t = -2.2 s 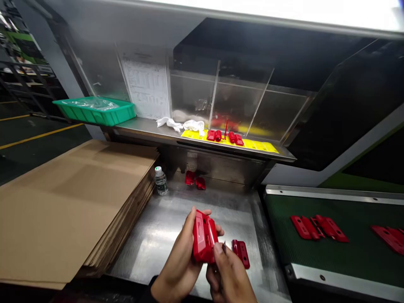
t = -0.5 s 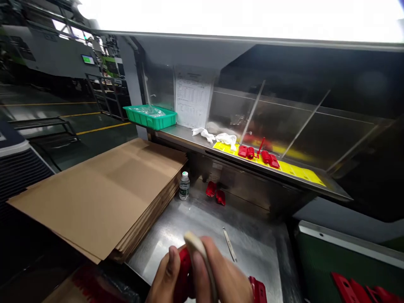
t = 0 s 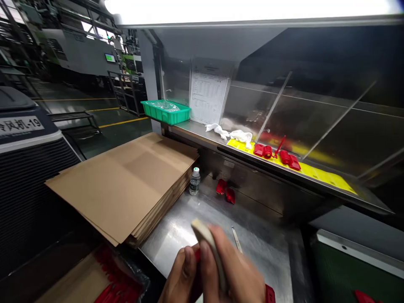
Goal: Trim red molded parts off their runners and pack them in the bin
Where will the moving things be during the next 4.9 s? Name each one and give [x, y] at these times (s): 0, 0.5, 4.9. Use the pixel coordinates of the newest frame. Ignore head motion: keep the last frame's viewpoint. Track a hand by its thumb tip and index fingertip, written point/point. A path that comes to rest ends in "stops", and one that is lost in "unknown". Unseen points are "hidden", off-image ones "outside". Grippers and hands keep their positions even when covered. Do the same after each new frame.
red molded plastic housing: [188, 254] [182, 244] [190, 227]
orange air blow gun: hidden [228, 285] [223, 292]

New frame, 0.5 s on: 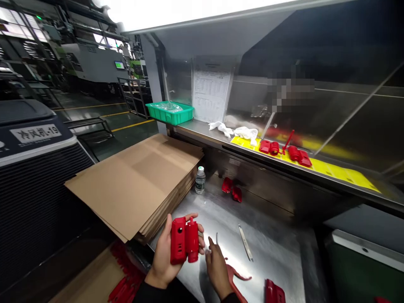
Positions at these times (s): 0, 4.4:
red molded plastic housing: [184, 240] [193, 223]
orange air blow gun: [234, 279] [229, 287]
left hand: [178, 216]/[196, 212] [194, 207]/[201, 200]
right hand: [214, 254]/[211, 240] outside/[232, 287]

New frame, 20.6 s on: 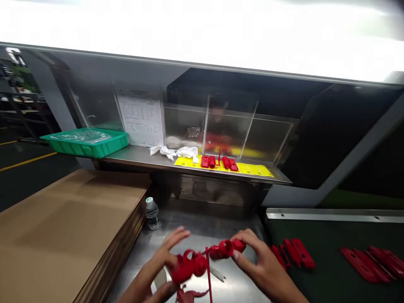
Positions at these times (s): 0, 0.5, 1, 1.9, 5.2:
red molded plastic housing: [188, 268] [174, 285] outside [158, 297] outside
red molded plastic housing: [227, 249] [229, 291] outside outside hidden
red plastic runner: [208, 265] [203, 272] [217, 300] [187, 268] hidden
slim metal trimming knife: [217, 274] hidden hidden hidden outside
left hand: [180, 276]/[181, 274] [170, 258]/[178, 249] [163, 280]/[190, 271] [135, 270]/[171, 261] outside
right hand: [232, 250]/[232, 253] [240, 276]/[233, 246] [257, 286]/[244, 243] [233, 261]/[217, 252] outside/[201, 300]

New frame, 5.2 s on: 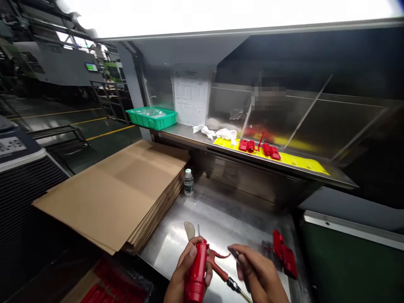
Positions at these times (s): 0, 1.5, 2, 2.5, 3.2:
red molded plastic housing: [196, 271] outside [223, 292] [193, 239] [195, 242]
red molded plastic housing: hidden [270, 299] [270, 299] [286, 272] [261, 258]
slim metal trimming knife: [235, 255] hidden hidden [276, 286] [256, 266]
left hand: [195, 244]/[202, 241] [215, 254]/[215, 244] [221, 247]/[226, 241] [198, 230]/[194, 228] [215, 235]/[219, 233]

